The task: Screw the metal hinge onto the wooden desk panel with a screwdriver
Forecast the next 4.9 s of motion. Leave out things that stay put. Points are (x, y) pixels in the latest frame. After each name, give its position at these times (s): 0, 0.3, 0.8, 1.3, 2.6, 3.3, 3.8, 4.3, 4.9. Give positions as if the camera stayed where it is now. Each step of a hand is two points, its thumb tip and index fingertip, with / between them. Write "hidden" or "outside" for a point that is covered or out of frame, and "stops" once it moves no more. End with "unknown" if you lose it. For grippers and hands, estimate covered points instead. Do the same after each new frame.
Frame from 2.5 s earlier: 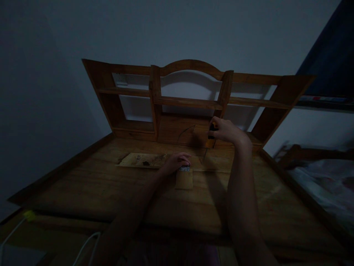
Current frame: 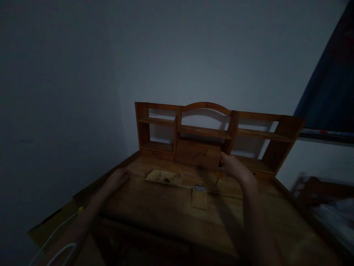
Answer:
yellow and black screwdriver: (221, 167) (231, 193) (212, 228) (180, 217) (218, 171) (211, 171) (208, 167) (198, 161) (200, 161)
right hand: (218, 167)/(217, 161) (235, 193)/(234, 195) (222, 241)/(215, 222) (185, 227)/(184, 213) (219, 169)/(225, 168) (209, 169)/(217, 167) (205, 164)/(213, 162) (195, 156)/(200, 155) (199, 153)/(200, 151)

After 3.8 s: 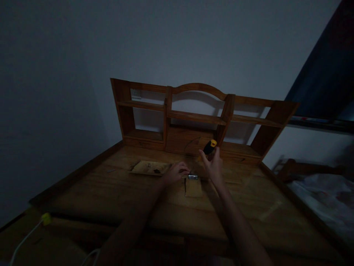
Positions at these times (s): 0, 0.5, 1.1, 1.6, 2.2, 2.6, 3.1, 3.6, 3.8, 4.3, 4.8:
yellow and black screwdriver: (204, 155) (193, 149) stops
right hand: (201, 152)/(209, 149) (190, 144)/(194, 142) (193, 140)/(195, 139) stops

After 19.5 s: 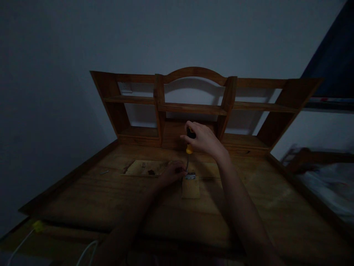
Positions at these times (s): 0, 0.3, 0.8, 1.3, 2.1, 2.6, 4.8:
yellow and black screwdriver: (190, 147) (188, 146) (187, 147) (188, 146) (187, 146) (190, 135) (211, 128)
small metal screw: hidden hidden (187, 171) (187, 171) (186, 170) (182, 160) (92, 179)
left hand: (187, 173)/(186, 172) (187, 172)/(186, 172) (187, 173)/(186, 173) (188, 172)/(186, 173) (188, 173)/(186, 174) (183, 162)/(182, 163) (190, 185)/(185, 173)
right hand: (186, 137)/(187, 132) (185, 138)/(185, 131) (185, 138)/(185, 130) (186, 137)/(184, 128) (185, 138)/(184, 129) (194, 126)/(191, 112) (224, 131)/(235, 131)

